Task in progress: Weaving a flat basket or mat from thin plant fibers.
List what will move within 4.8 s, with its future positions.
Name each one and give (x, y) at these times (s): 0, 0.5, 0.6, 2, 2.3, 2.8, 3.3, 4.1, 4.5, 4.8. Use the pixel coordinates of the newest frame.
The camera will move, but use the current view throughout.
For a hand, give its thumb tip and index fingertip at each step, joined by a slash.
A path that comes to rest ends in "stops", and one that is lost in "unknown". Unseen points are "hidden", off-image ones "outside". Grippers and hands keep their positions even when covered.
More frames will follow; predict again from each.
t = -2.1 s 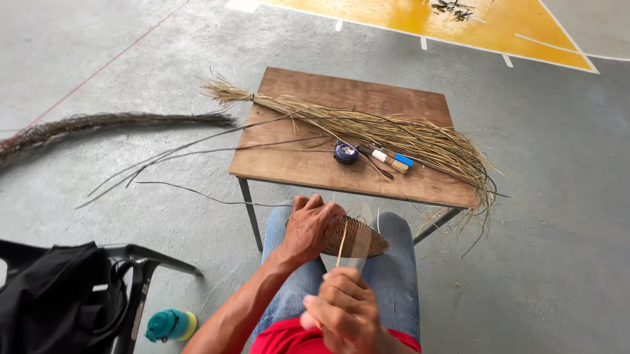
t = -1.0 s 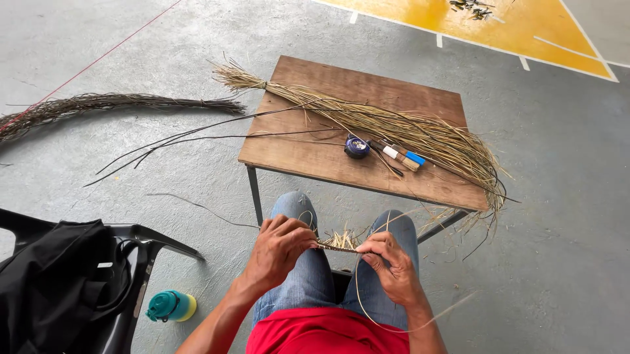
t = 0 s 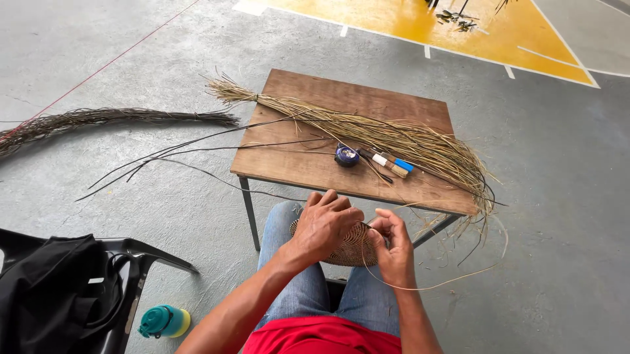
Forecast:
pale weaving strand: (423, 288) (404, 203) (426, 166) (330, 264) (370, 252) (368, 263) (388, 216) (393, 188) (404, 220) (385, 213)
long dark fiber strand: (222, 180) (246, 195) (248, 194) (226, 197) (235, 203) (235, 203) (229, 197) (228, 195) (221, 195) (221, 190)
left hand: (355, 225)/(358, 220) (354, 225)/(357, 220) (352, 226)/(366, 213) (350, 221)/(352, 213) (349, 220)/(345, 213) stops
right hand: (370, 232)/(378, 210) (375, 218)/(380, 215) (374, 210)/(380, 209) (337, 251)/(335, 243) (365, 204)/(366, 199) (362, 214)/(360, 212) (390, 214)/(393, 202) (346, 243)/(345, 237) (336, 253)/(342, 235) (349, 242)/(344, 234)

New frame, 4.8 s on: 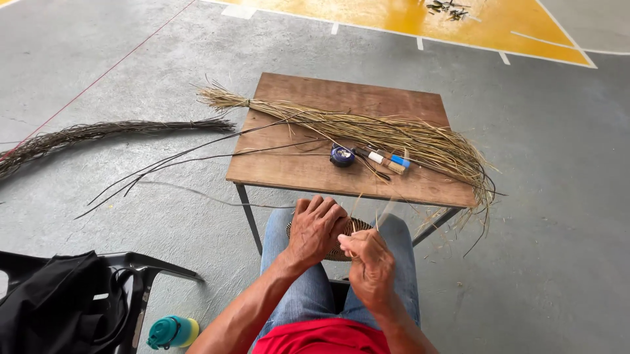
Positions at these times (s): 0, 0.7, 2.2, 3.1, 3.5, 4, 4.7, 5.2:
pale weaving strand: (380, 216) (380, 169) (363, 263) (389, 209) (378, 251) (384, 256) (417, 183) (369, 218)
long dark fiber strand: (217, 200) (237, 212) (233, 224) (250, 211) (237, 207) (236, 208) (235, 207) (230, 202)
left hand: (348, 223)/(342, 217) (340, 222)/(359, 208) (340, 231)/(344, 223) (353, 219)/(353, 214) (350, 218)/(348, 214) (348, 220)/(346, 215) (346, 223)/(346, 219) (348, 226)/(354, 219)
right hand: (346, 246)/(341, 239) (373, 211)/(379, 203) (356, 218)/(355, 213) (357, 231)/(360, 222) (325, 276)/(328, 256) (328, 273)/(329, 266) (374, 224)/(372, 209) (367, 209)/(369, 209)

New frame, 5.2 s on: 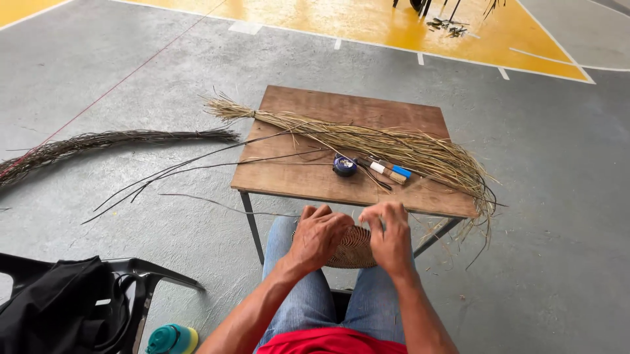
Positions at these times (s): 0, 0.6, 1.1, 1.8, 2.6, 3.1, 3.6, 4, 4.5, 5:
oval woven mat: (344, 246) (340, 246) (336, 250) (342, 250) (341, 248) (339, 245) (341, 245) (340, 246) (335, 241) (346, 267)
pale weaving strand: (366, 221) (387, 199) (366, 196) (366, 262) (357, 220) (362, 234) (345, 250) (365, 237) (375, 181) (415, 184)
long dark fiber strand: (228, 207) (232, 209) (225, 215) (229, 224) (226, 217) (232, 220) (241, 216) (229, 208) (208, 185) (234, 189)
left hand: (345, 230)/(351, 223) (343, 225)/(356, 214) (347, 239)/(356, 227) (346, 236)/(352, 224) (341, 235)/(346, 227) (341, 230)/(344, 222) (344, 227)/(343, 221) (347, 231)/(344, 226) (349, 213)/(344, 207) (335, 204)/(335, 202)
right hand: (365, 213)/(367, 213) (350, 229)/(355, 221) (334, 252)/(336, 245) (363, 220)/(365, 214) (364, 222)/(369, 207) (342, 263)/(335, 259) (328, 286)/(323, 282) (332, 269)/(333, 264) (387, 242)/(394, 219) (385, 249)/(386, 237)

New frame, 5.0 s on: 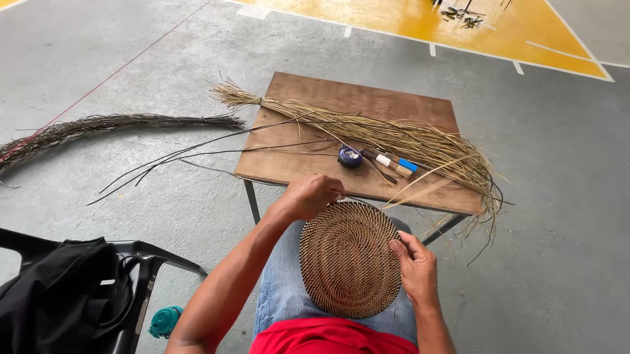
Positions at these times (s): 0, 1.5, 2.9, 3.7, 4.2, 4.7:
oval woven mat: (350, 260) (343, 261) (343, 261) (344, 263) (348, 240) (296, 237)
pale weaving strand: (423, 179) (425, 183) (434, 189) (432, 192) (441, 225) (231, 214)
long dark fiber strand: (241, 177) (236, 191) (237, 187) (236, 200) (309, 150) (268, 196)
left hand: (341, 197)/(342, 195) (352, 205)/(358, 203) (348, 210)/(362, 201) (354, 211)/(359, 203) (359, 254)/(338, 216) (258, 244)/(268, 233)
right hand: (390, 243)/(391, 231) (379, 226)/(380, 217) (378, 228)/(380, 214) (380, 229)/(382, 218) (370, 241)/(376, 228) (319, 249)/(309, 245)

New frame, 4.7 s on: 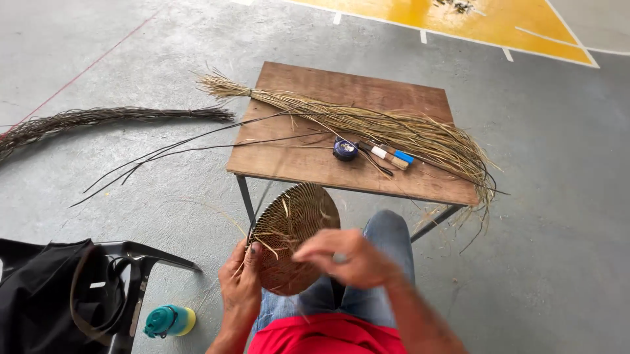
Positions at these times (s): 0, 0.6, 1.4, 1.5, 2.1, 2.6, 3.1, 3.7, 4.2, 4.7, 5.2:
oval woven mat: (293, 238) (324, 221) (354, 229) (359, 233) (365, 246) (369, 248) (369, 245) (370, 247) (370, 250) (372, 252) (372, 255)
knife with white-taped handle: (384, 154) (382, 158) (445, 222) (430, 253) (408, 274) (414, 273) (420, 282) (419, 278) (427, 277) (439, 279) (442, 279)
pale weaving strand: (226, 216) (284, 173) (333, 263) (343, 280) (376, 305) (383, 308) (358, 304) (389, 325) (396, 335) (407, 347) (403, 345)
long dark fiber strand: (264, 197) (400, 110) (465, 148) (474, 182) (484, 214) (490, 213) (491, 205) (492, 196) (495, 195) (496, 196) (501, 206)
left hand: (255, 246)/(265, 235) (307, 212)/(311, 203) (352, 236)/(353, 221) (365, 243)/(367, 227) (382, 265)/(387, 248) (389, 270)/(392, 251) (385, 264)/(387, 247) (391, 271)/(394, 251) (392, 273)/(397, 254) (396, 276)/(400, 258) (395, 277)/(400, 257)
right hand: (317, 250)/(306, 247) (378, 164)/(383, 155) (440, 229)/(439, 220) (429, 254)/(423, 247) (390, 269)/(409, 248) (401, 270)/(416, 251) (414, 275)/(418, 259) (404, 272)/(424, 246) (415, 274)/(436, 243) (425, 278)/(443, 244) (431, 278)/(446, 245)

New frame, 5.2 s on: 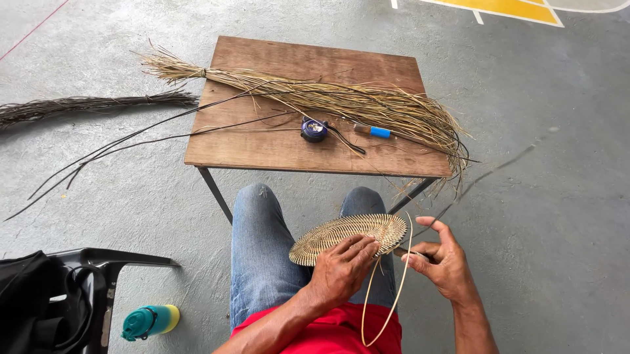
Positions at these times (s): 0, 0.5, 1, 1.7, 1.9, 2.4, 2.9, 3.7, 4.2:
oval woven mat: (346, 239) (345, 236) (346, 234) (348, 236) (349, 237) (346, 236) (346, 237) (325, 211) (317, 216)
knife with white-taped handle: (415, 257) (394, 266) (395, 263) (410, 259) (417, 260) (402, 262) (414, 256) (399, 251) (385, 242)
pale weaving strand: (379, 326) (369, 323) (371, 327) (374, 332) (376, 333) (382, 330) (379, 327) (296, 226) (204, 245)
long dark fiber strand: (474, 183) (499, 196) (506, 190) (497, 187) (486, 191) (486, 197) (480, 192) (429, 260) (429, 260)
left hand: (370, 260)/(375, 239) (368, 260)/(373, 240) (367, 259)/(373, 239) (371, 261)/(375, 240) (372, 261)/(377, 242) (368, 260)/(373, 241) (366, 261)/(370, 243) (308, 211)/(310, 198) (298, 208)/(299, 197)
right hand: (405, 257)/(419, 222) (381, 263)/(390, 242) (386, 260)/(397, 241) (401, 257)/(414, 235) (410, 259)/(419, 233) (391, 259)/(396, 242) (415, 260)/(419, 244) (380, 245)/(379, 247) (368, 236)/(363, 238)

